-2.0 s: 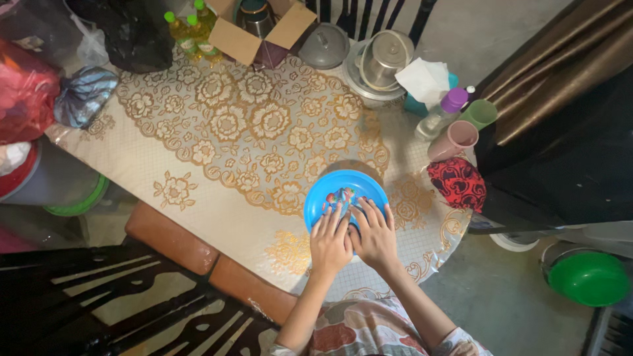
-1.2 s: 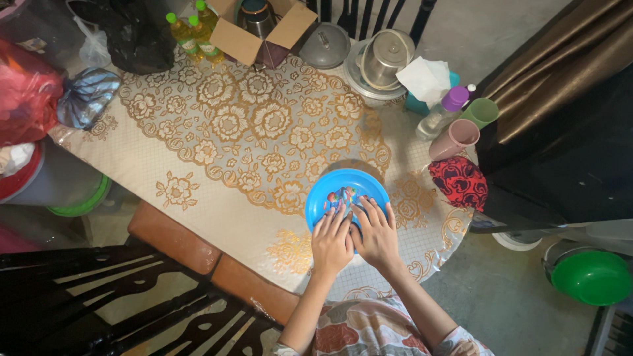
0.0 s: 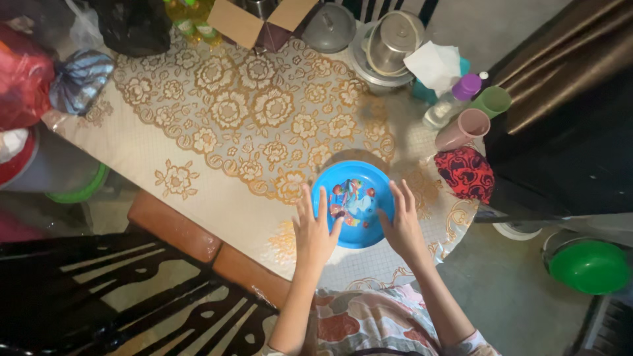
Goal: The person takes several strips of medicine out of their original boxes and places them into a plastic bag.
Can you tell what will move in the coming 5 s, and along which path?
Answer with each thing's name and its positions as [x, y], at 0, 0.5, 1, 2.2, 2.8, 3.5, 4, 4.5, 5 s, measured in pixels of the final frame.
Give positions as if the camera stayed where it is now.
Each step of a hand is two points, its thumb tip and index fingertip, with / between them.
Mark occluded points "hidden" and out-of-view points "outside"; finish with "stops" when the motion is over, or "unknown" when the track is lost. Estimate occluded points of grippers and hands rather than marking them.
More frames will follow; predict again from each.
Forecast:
blue cartoon plate: [353, 204] [354, 195] [343, 133] [334, 144] stops
orange and white medicine box: hidden hidden [342, 222] [342, 222] [342, 222] [334, 224] [373, 231] [397, 214] [387, 204]
left hand: [342, 220]/[320, 189] [341, 199]/[316, 179] [314, 143]/[303, 126] [304, 163]/[298, 151] [304, 219]/[304, 200] [321, 237]/[313, 217] [358, 247]/[343, 211] [346, 227]/[339, 211] [344, 224]/[336, 209]
right hand: [379, 212]/[393, 183] [376, 205]/[391, 180] [376, 143]/[377, 128] [362, 159]/[361, 148] [361, 230]/[367, 206] [340, 243]/[341, 220] [380, 242]/[380, 218] [392, 223]/[407, 210] [382, 209]/[390, 197]

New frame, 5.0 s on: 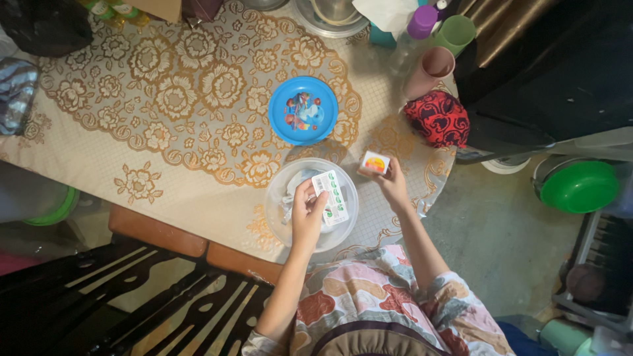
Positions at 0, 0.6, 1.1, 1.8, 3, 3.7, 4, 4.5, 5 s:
white and green medicine strip: [330, 198] [331, 202] [349, 200] [373, 192] [369, 196] stops
pink and white medicine strip: hidden hidden hidden [319, 201] [316, 199] [354, 183] [354, 190] [341, 195] [341, 195]
silver blister strip: hidden hidden hidden hidden hidden [328, 194] [328, 194] [328, 197] [348, 188]
left hand: [326, 195]/[316, 180] [321, 202]/[315, 185] [339, 204]/[330, 187] [323, 202]/[321, 189] [291, 208]/[284, 184] [280, 211]/[267, 182] [281, 210]/[272, 186] stops
right hand: [370, 172]/[377, 158] [390, 176]/[399, 160] [357, 202]/[356, 187] [377, 187]/[379, 176] [327, 209]/[327, 206] [362, 201]/[357, 194] [357, 195]/[356, 186] [324, 217]/[319, 215] [358, 193]/[353, 188]

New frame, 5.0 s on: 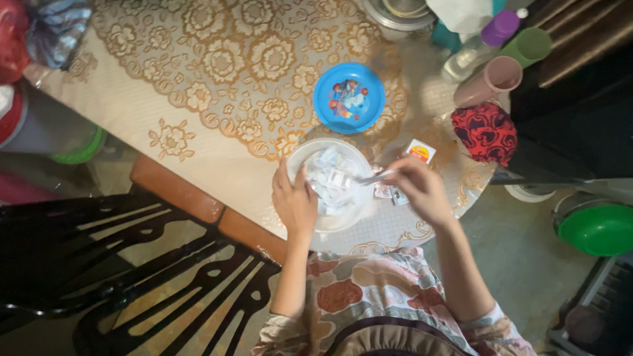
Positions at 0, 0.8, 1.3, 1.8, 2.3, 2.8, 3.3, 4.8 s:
silver blister strip: [374, 178] [388, 178] [388, 173] [388, 173] hidden hidden hidden hidden
small silver medicine strip: [336, 179] [336, 179] [335, 177] [338, 177] [389, 156] [389, 172] [392, 179] [392, 179]
long silver foil strip: hidden hidden hidden hidden hidden hidden [315, 185] [374, 173]
right hand: [386, 184]/[382, 178] [385, 199]/[385, 189] [333, 192]/[330, 182] [339, 199]/[337, 180] [375, 172]/[383, 152] [382, 191]/[395, 171] [313, 194]/[308, 183] [417, 163]/[416, 160]

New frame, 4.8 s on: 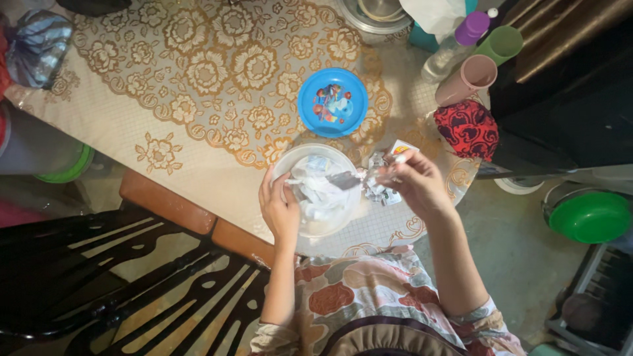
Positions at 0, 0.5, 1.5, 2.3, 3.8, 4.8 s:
long silver foil strip: [358, 178] [378, 157] [369, 169] [373, 172] [373, 172] hidden
small translucent medicine bag: hidden hidden [322, 189] [314, 193] [339, 199] [377, 170]
left hand: [286, 188]/[287, 175] [287, 185]/[287, 173] [288, 185]/[288, 174] [287, 186]/[289, 174] [338, 210]/[333, 205] [366, 190]/[369, 167]
right hand: [400, 166]/[399, 163] [434, 152]/[440, 151] [379, 197]/[375, 194] [325, 200]/[321, 192] [335, 212]/[329, 189] [379, 176]/[391, 152]

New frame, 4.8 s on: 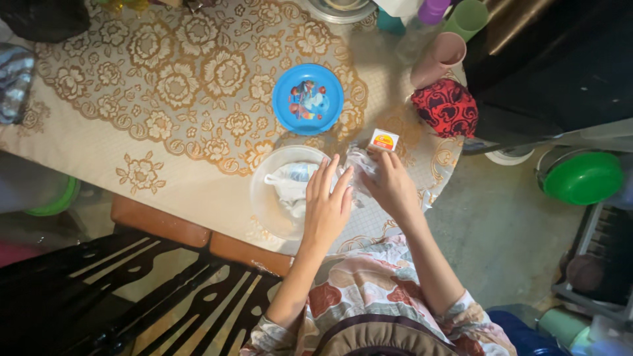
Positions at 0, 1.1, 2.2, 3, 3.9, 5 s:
knotted white bag with bluish contents: [293, 178] [301, 184] [348, 152] [304, 160] stops
knotted white plastic bag: hidden hidden [303, 199] [297, 199] [331, 174] [357, 169]
left hand: [350, 190]/[350, 167] [288, 206]/[282, 184] [345, 176]/[339, 161] [278, 201]/[272, 183] [315, 205]/[315, 182] [316, 202]/[318, 182]
right hand: [362, 174]/[370, 149] [311, 208]/[307, 200] [357, 182]/[351, 168] [296, 203]/[287, 191] [329, 180]/[331, 158] [363, 196]/[345, 186]

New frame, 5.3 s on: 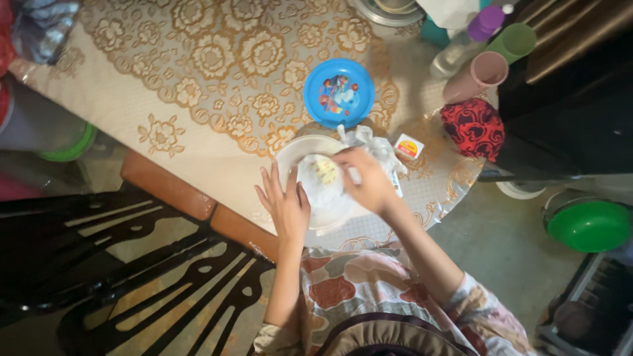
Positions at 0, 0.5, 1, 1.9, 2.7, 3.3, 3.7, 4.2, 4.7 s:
white bag with yellow pills: [322, 180] [322, 173] [357, 169] [373, 159] [369, 168] [369, 168] hidden hidden hidden
white plastic medicine packet: hidden hidden [304, 181] [304, 181] [311, 182] [322, 175] [369, 151] [376, 154] [375, 160]
left hand: [300, 187]/[295, 167] [300, 197]/[299, 173] [338, 189]/[337, 165] [363, 188]/[373, 165] [288, 196]/[289, 176] [295, 196]/[295, 175] [348, 183]/[359, 151] [366, 175]/[360, 165] [306, 176]/[304, 149]
right hand: [345, 171]/[337, 160] [319, 204]/[320, 202] [365, 191]/[372, 147] [392, 182]/[372, 170] [314, 213]/[311, 210] [321, 179]/[322, 161] [380, 176]/[372, 160] [372, 192]/[368, 168] [338, 182]/[334, 171]

